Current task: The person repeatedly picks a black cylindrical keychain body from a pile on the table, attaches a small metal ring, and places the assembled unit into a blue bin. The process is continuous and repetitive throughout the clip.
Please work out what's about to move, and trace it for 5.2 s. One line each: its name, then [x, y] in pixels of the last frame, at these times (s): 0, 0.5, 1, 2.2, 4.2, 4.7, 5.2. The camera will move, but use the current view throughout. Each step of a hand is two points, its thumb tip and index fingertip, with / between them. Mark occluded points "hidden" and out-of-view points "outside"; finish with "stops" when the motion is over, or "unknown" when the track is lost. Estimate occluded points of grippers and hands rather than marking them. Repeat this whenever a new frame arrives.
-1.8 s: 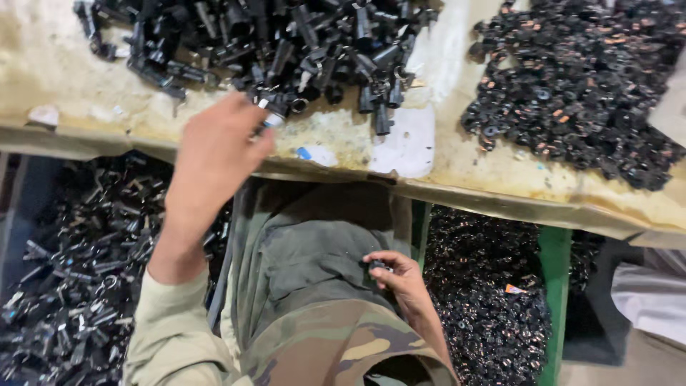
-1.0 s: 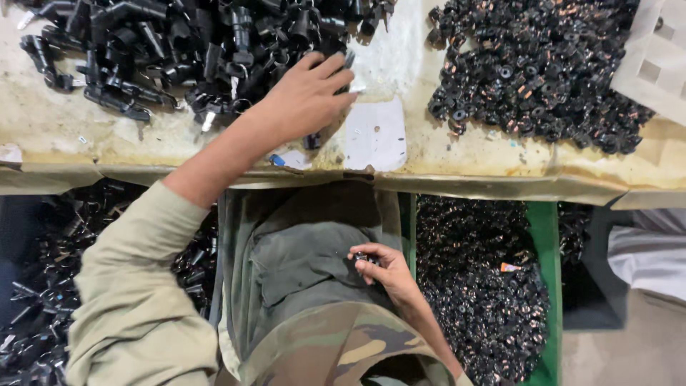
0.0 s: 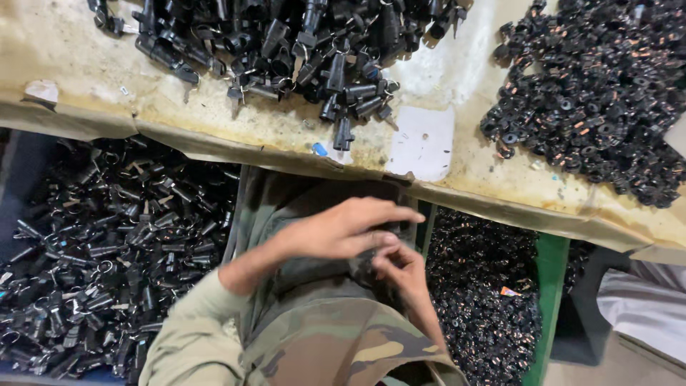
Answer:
black cylindrical lock body: [369, 196] [357, 247] [237, 214] hidden hidden hidden hidden
left hand: [390, 244]/[417, 217] [354, 257]/[361, 216] [246, 199]/[238, 187] [259, 92]/[237, 61] unknown
right hand: [374, 258]/[377, 255] [378, 245]/[380, 237] [380, 257]/[374, 242] [381, 263]/[371, 253] [419, 236]/[414, 236] [421, 224]/[425, 211] [481, 235]/[479, 224]

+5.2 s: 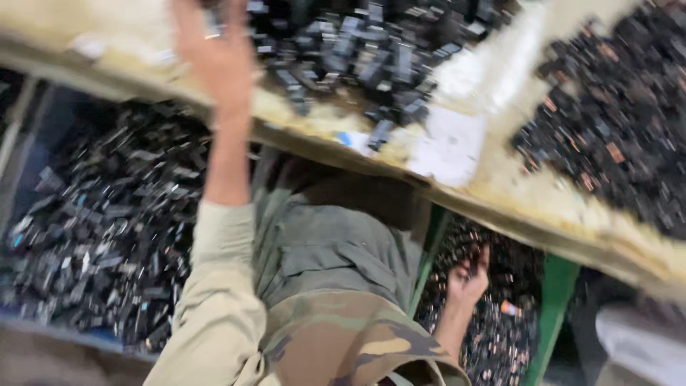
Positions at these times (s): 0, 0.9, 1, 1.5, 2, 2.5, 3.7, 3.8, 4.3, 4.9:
black cylindrical lock body: hidden [387, 245] [384, 253] [352, 226] [358, 240] hidden hidden hidden hidden hidden
small black ring insert: hidden [430, 269] [402, 262] [369, 226] [369, 241] hidden hidden hidden hidden hidden
small black ring insert: hidden hidden hidden hidden hidden hidden [391, 250] [388, 243] [368, 235] hidden
right hand: [493, 244]/[493, 232] [445, 258]/[433, 255] [415, 252]/[409, 252] [367, 235]/[381, 228] [371, 245]/[370, 235] [384, 225]/[375, 212] [406, 251]/[392, 241] [394, 247]/[391, 236] [377, 235]/[378, 227] [392, 220]/[382, 212]

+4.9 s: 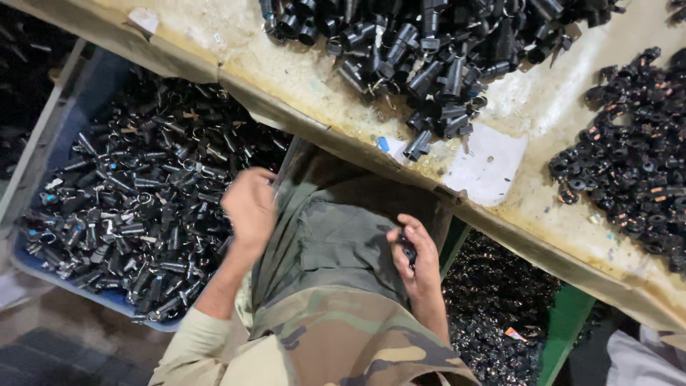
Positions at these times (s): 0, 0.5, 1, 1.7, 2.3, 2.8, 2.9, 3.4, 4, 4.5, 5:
black cylindrical lock body: hidden [346, 65] [366, 190] [377, 247] hidden hidden hidden hidden hidden hidden hidden
black cylindrical lock body: [418, 145] [418, 145] [418, 145] [418, 145] [418, 145] [422, 145] [422, 138] [387, 253] [381, 251] hidden hidden
small black ring insert: hidden [401, 254] [394, 258] [388, 248] hidden hidden hidden hidden hidden hidden hidden
small black ring insert: hidden hidden hidden hidden hidden [397, 251] [407, 262] [405, 259] [389, 251] hidden hidden
left hand: [269, 177]/[272, 173] [337, 85]/[359, 56] [368, 207]/[380, 180] [376, 263]/[391, 223] [226, 157]/[220, 148] [422, 158]/[427, 129] [426, 149]/[428, 117] [389, 275]/[405, 245] [370, 264]/[396, 233] [272, 171]/[268, 158] [427, 139]/[427, 113]
right hand: [410, 231]/[401, 221] [413, 253]/[388, 247] [396, 262]/[401, 256] [389, 252]/[390, 245] [411, 238]/[397, 231] [398, 249]/[388, 243] [411, 254]/[398, 250] [405, 255]/[409, 251] [391, 259]/[393, 253] [405, 248]/[395, 237] [403, 260]/[403, 246]

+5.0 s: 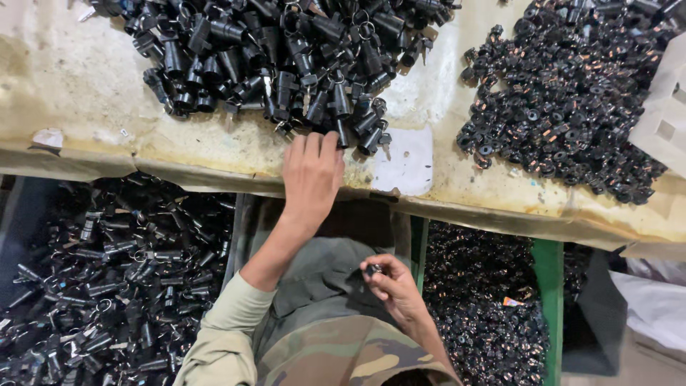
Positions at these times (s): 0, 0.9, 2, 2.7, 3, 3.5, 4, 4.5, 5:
black cylindrical lock body: [342, 133] [358, 151] [348, 263] hidden hidden hidden hidden hidden hidden
black cylindrical lock body: hidden hidden hidden hidden hidden [254, 91] [306, 184] [345, 255] hidden
small black ring insert: [372, 270] [355, 284] [362, 262] hidden hidden hidden hidden hidden hidden
small black ring insert: hidden hidden hidden hidden hidden [372, 267] [364, 265] [355, 254] hidden
left hand: [347, 156]/[337, 133] [367, 174]/[376, 147] [351, 274]/[355, 229] [277, 238]/[278, 234] [232, 197]/[189, 176] [267, 99]/[252, 69] [351, 251]/[359, 222] [343, 268]/[345, 229] [292, 243]/[287, 238]
right hand: [371, 270]/[368, 257] [353, 284]/[358, 278] [363, 264]/[362, 258] [356, 249]/[345, 241] [365, 259]/[353, 252] [367, 268]/[364, 250] [356, 270]/[361, 262] [360, 256]/[358, 249] [364, 258]/[355, 249]

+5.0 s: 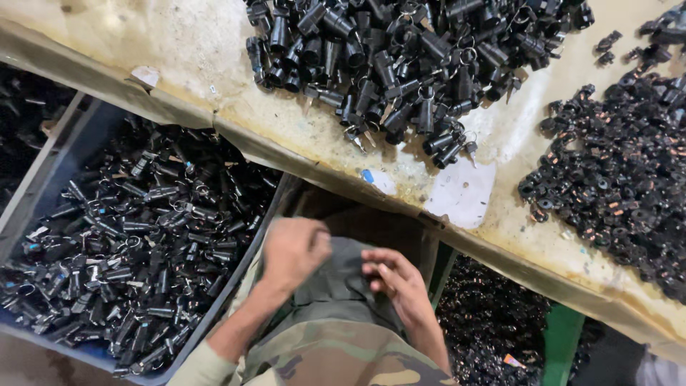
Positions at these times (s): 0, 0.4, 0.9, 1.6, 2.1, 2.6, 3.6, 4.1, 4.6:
black cylindrical lock body: hidden hidden [315, 88] [384, 261] [371, 293] hidden hidden hidden hidden
small black ring insert: hidden [384, 278] [396, 283] [394, 261] [378, 296] hidden hidden hidden hidden
left hand: [326, 239]/[323, 232] [321, 148]/[335, 117] [329, 105]/[323, 87] [380, 273]/[398, 236] [366, 307]/[389, 272] [225, 211]/[203, 193] [348, 30]/outside [377, 101]/[363, 84] [432, 187]/[457, 179]
right hand: [386, 273]/[378, 262] [389, 285]/[378, 269] [399, 279]/[394, 261] [400, 267]/[402, 261] [378, 296]/[379, 293] [450, 268]/[477, 259] [466, 239]/[458, 234] [517, 260]/[509, 248] [478, 281]/[471, 277]

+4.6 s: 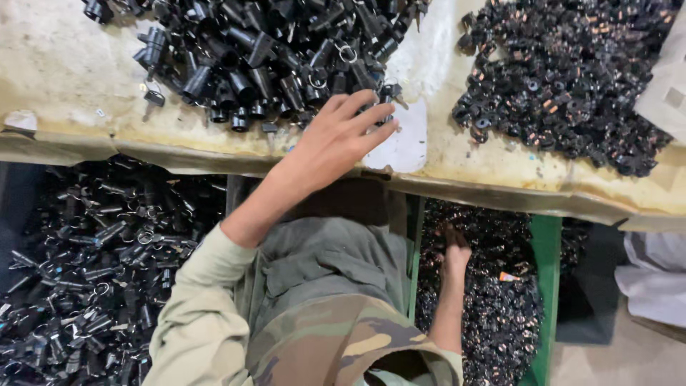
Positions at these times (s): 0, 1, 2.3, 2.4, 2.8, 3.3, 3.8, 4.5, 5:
black cylindrical lock body: [370, 109] [333, 254] [337, 249] [339, 254] [333, 259] hidden hidden hidden hidden
black cylindrical lock body: hidden hidden [240, 121] [240, 121] [240, 121] [240, 121] [224, 105] [341, 237] [339, 233]
small black ring insert: hidden hidden hidden hidden hidden hidden [368, 237] [352, 234] [347, 228]
left hand: [365, 140]/[386, 125] [339, 268]/[345, 242] [340, 267]/[344, 224] [338, 265]/[341, 222] [335, 270]/[339, 236] [261, 154]/[230, 138] [261, 116]/[225, 102] [337, 252]/[342, 212] [335, 246]/[341, 213]
right hand: [452, 215]/[446, 214] [525, 151]/[535, 125] [352, 254]/[354, 243] [353, 252]/[353, 243] [350, 251]/[349, 248] [372, 232]/[349, 231] [376, 246]/[367, 238] [354, 238]/[353, 229] [354, 232]/[354, 226]

